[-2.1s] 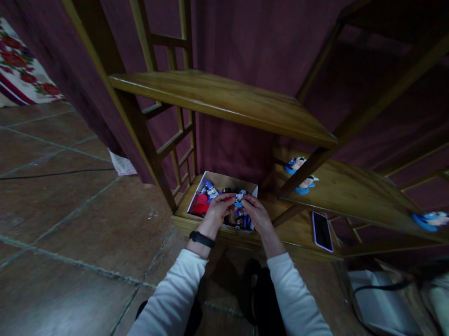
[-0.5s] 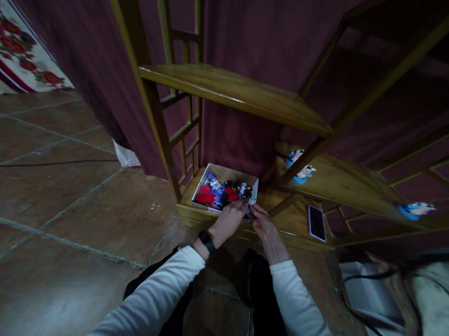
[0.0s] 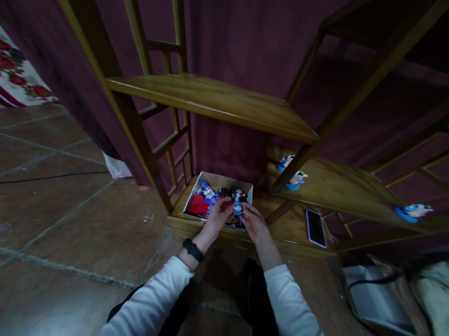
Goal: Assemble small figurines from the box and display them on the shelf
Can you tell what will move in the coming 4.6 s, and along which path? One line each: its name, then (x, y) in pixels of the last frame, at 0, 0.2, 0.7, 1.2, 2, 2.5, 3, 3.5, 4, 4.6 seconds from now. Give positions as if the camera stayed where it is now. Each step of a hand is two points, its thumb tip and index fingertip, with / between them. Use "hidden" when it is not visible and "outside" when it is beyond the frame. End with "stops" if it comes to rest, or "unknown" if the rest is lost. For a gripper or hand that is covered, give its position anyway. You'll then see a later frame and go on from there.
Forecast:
small white figurine on blue base: (237, 207) (236, 209) (237, 216) (235, 210) (239, 220) (242, 216) (234, 208) (236, 208) (236, 210) (233, 210)
left hand: (235, 207)/(234, 203) (235, 211)/(233, 207) (236, 217)/(233, 212) (234, 207)/(234, 206) (234, 220)/(238, 212) (232, 221)/(237, 217) (237, 216)/(236, 208) (238, 212)/(236, 205) (235, 210)/(232, 206) (233, 209)/(231, 208)
right hand: (243, 208)/(244, 206) (243, 209)/(244, 206) (243, 214)/(245, 210) (239, 211)/(239, 207) (240, 216)/(241, 213) (238, 220)/(240, 214) (240, 213)/(239, 209) (243, 211)/(241, 207) (240, 211)/(239, 208) (238, 213)/(237, 209)

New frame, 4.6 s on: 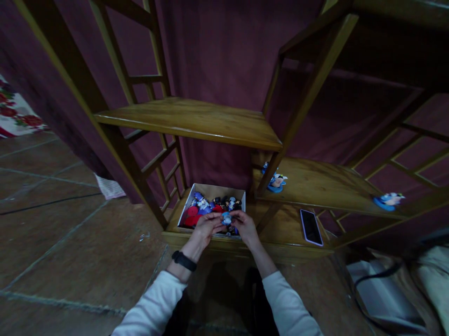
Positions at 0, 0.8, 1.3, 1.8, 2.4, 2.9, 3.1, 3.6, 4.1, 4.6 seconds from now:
small white figurine on blue base: (226, 218) (226, 218) (228, 217) (232, 219) (225, 220) (226, 220) (230, 219) (240, 225) (251, 261) (241, 285)
left hand: (225, 218)/(223, 216) (224, 217)/(223, 214) (231, 225)/(230, 217) (226, 230)/(230, 219) (229, 226)/(228, 215) (232, 227)/(226, 219) (227, 229)/(229, 219) (231, 236)/(237, 222) (240, 276)/(249, 258) (246, 297)/(245, 282)
right hand: (231, 221)/(229, 216) (230, 221)/(227, 215) (231, 217)/(229, 216) (230, 220)/(228, 216) (230, 220)/(228, 216) (232, 221)/(231, 220) (231, 222)/(231, 216) (238, 230)/(237, 221) (251, 270)/(249, 254) (253, 297)/(248, 279)

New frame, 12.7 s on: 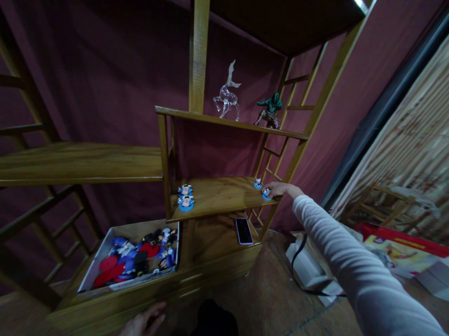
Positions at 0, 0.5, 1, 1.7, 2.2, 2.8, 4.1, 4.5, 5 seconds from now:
purple and white figurine: hidden hidden hidden hidden hidden hidden (161, 240) (155, 240) (153, 247)
right hand: (269, 199)/(262, 193) (257, 184)/(255, 180) (254, 188)/(254, 185) (248, 191)/(244, 185) (163, 258)/(158, 260) (167, 247)/(162, 248) (163, 258)/(159, 253) (156, 239)/(160, 237) (154, 243)/(159, 240)

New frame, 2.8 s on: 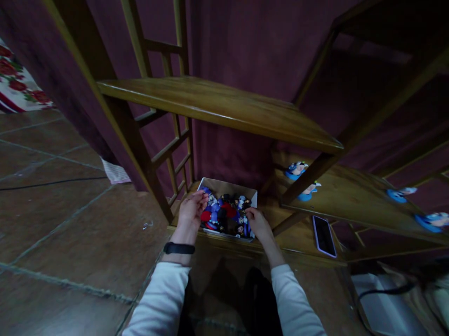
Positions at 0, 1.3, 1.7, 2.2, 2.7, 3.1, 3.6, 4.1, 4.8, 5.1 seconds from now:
left hand: (204, 196)/(204, 193) (212, 218)/(215, 212) (211, 221)/(213, 218) (212, 226)/(214, 225) (214, 218)/(213, 218) (230, 210)/(225, 210) (233, 208)/(231, 210) stops
right hand: (249, 214)/(244, 212) (242, 222)/(238, 214) (245, 204)/(245, 203) (245, 208)/(247, 206) (245, 209)/(246, 206) (244, 208)/(246, 204) (240, 209)/(242, 204) stops

